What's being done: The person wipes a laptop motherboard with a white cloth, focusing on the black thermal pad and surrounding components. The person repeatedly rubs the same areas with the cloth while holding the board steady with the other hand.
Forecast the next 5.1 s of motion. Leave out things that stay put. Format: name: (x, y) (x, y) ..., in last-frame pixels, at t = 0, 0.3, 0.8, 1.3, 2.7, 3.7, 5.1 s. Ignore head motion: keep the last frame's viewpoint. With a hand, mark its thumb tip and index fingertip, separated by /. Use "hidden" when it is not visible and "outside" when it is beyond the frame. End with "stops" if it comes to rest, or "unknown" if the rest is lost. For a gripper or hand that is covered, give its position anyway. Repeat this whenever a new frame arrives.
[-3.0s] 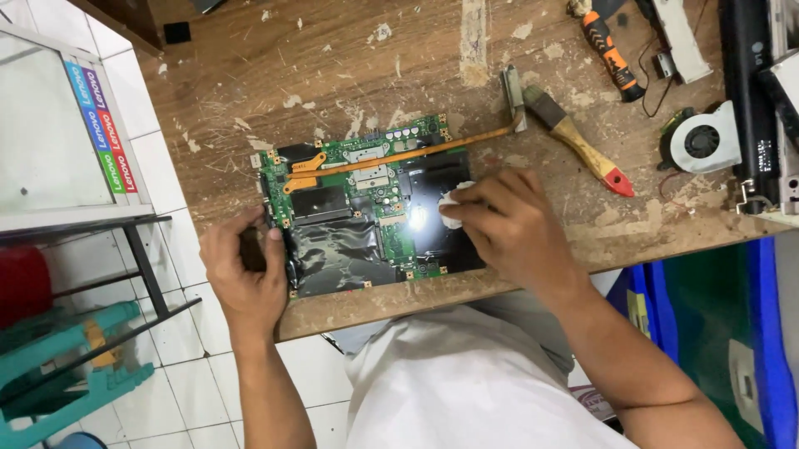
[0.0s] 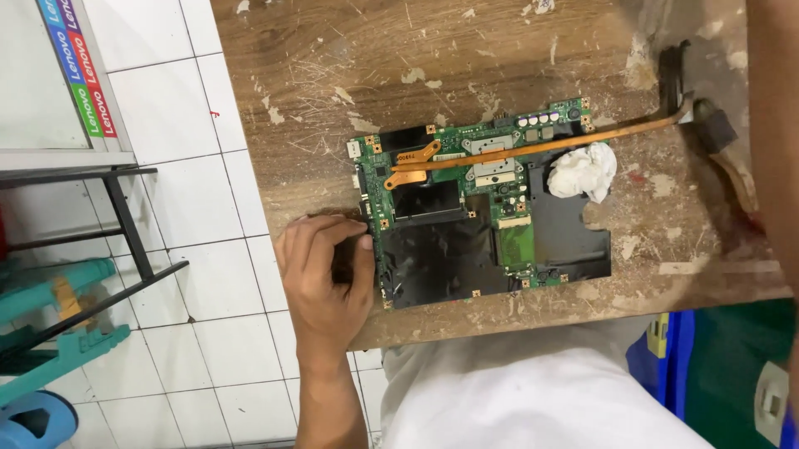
crumpled white cloth: (582, 172) (575, 179) (572, 185) (549, 233) (632, 282) (560, 275) (499, 298)
left hand: (364, 233)/(362, 231) (365, 237)/(360, 233) (364, 238)/(360, 235) (366, 240)/(361, 235) (366, 239)/(362, 242) (368, 243)/(362, 238) (378, 259)/(366, 239)

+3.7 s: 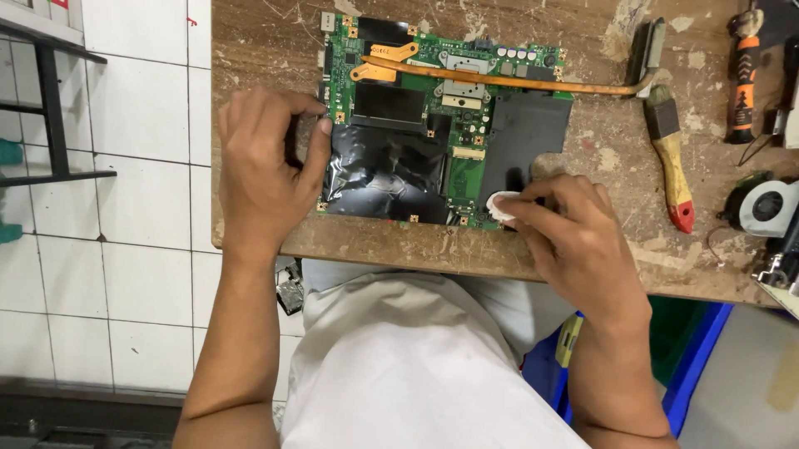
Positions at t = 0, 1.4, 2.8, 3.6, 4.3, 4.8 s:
crumpled white cloth: (502, 207) (439, 213) (347, 166) (342, 136) (377, 149) (358, 163)
left hand: (321, 116)/(315, 114) (327, 136)/(320, 114) (301, 125)/(318, 112) (301, 123)/(319, 111) (309, 127)/(320, 112) (308, 125)/(319, 111)
right hand: (516, 216)/(501, 202) (468, 229)/(446, 211) (368, 182)/(350, 168) (361, 150)/(351, 136) (395, 162)/(384, 147) (382, 171)/(368, 158)

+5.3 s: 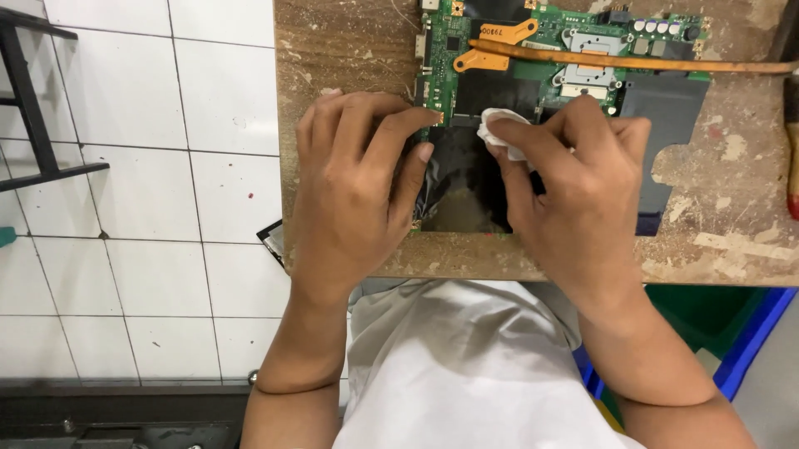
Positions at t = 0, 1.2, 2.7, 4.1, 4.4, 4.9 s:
crumpled white cloth: (501, 131) (521, 182) (519, 139) (532, 139) (473, 154) (498, 197)
right hand: (503, 136)/(492, 121) (513, 195)/(513, 175) (523, 149)/(518, 130) (526, 150)/(528, 129) (477, 165)/(467, 148) (505, 203)/(493, 194)

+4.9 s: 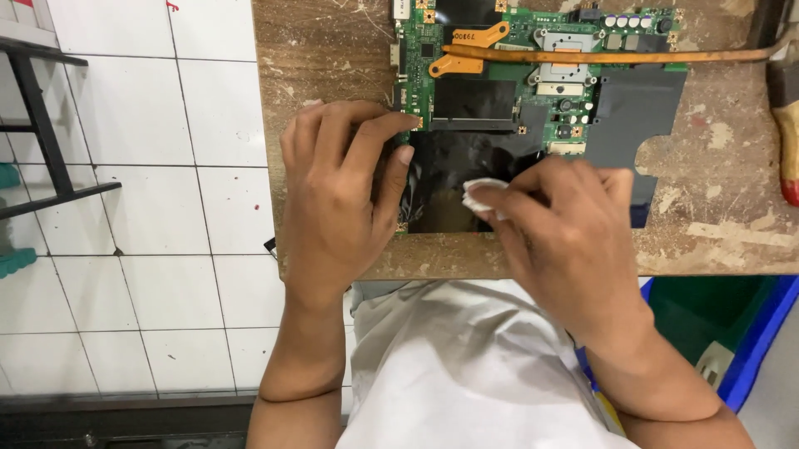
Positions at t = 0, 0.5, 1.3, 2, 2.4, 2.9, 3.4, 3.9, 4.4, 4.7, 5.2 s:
crumpled white cloth: (483, 196) (520, 163) (528, 167) (460, 203) (535, 136) (469, 103) (461, 96) (466, 93) (493, 101) (443, 85) (445, 79)
right hand: (491, 202)/(478, 193) (510, 172)/(513, 161) (516, 165)/(519, 160) (459, 215)/(459, 205) (530, 142)/(524, 130) (490, 109)/(471, 111) (472, 101)/(466, 98) (488, 96)/(478, 101) (512, 98)/(497, 106) (466, 93)/(454, 100) (465, 85)/(454, 92)

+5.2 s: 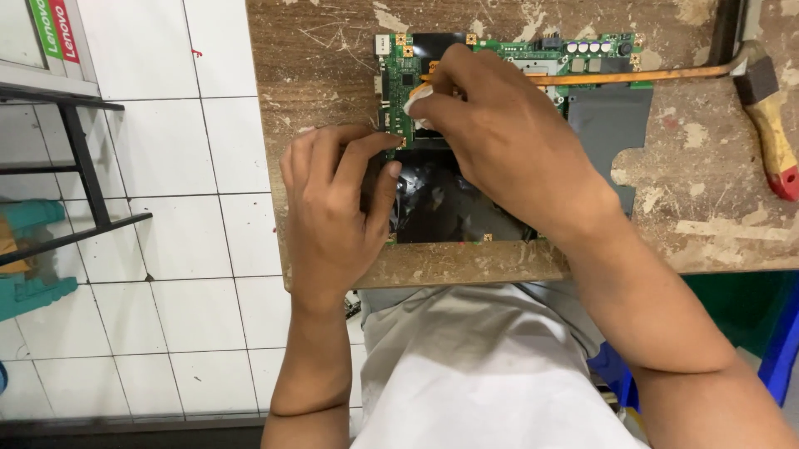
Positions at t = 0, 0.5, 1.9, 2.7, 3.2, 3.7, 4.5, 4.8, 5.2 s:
crumpled white cloth: (418, 102) (459, 111) (700, 69) (771, 18) (717, 63) (563, 75) (423, 68) (409, 65) (415, 72)
right hand: (436, 107)/(427, 113) (482, 120)/(472, 128) (696, 85)/(691, 72) (786, 34)/(779, 20) (722, 83)/(709, 59) (599, 101)/(564, 87) (457, 88)/(450, 91) (442, 86)/(441, 94) (443, 81)/(448, 86)

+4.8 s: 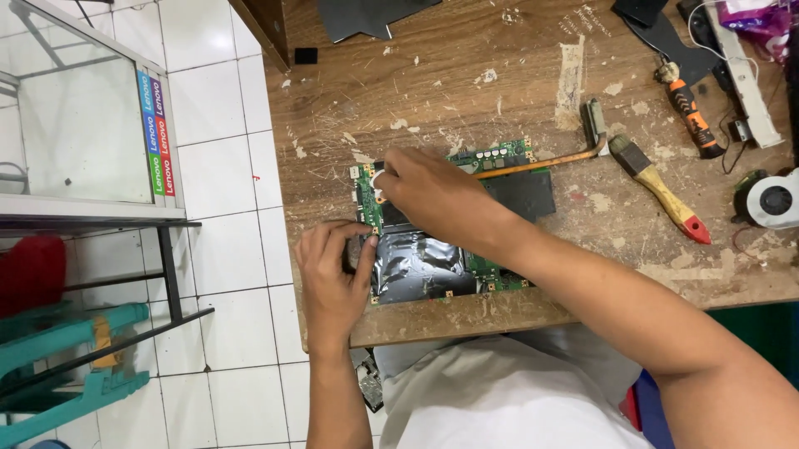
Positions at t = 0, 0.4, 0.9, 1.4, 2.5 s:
crumpled white cloth: (377, 182) (384, 185) (379, 189) (464, 134) (525, 196)
left hand: (373, 237)/(370, 231) (374, 237)/(370, 232) (373, 236)/(371, 232) (373, 238)/(371, 233) (449, 153)/(451, 133)
right hand: (401, 192)/(402, 197) (404, 188)/(408, 191) (387, 192)/(398, 188) (473, 149)/(479, 142) (526, 204)/(517, 193)

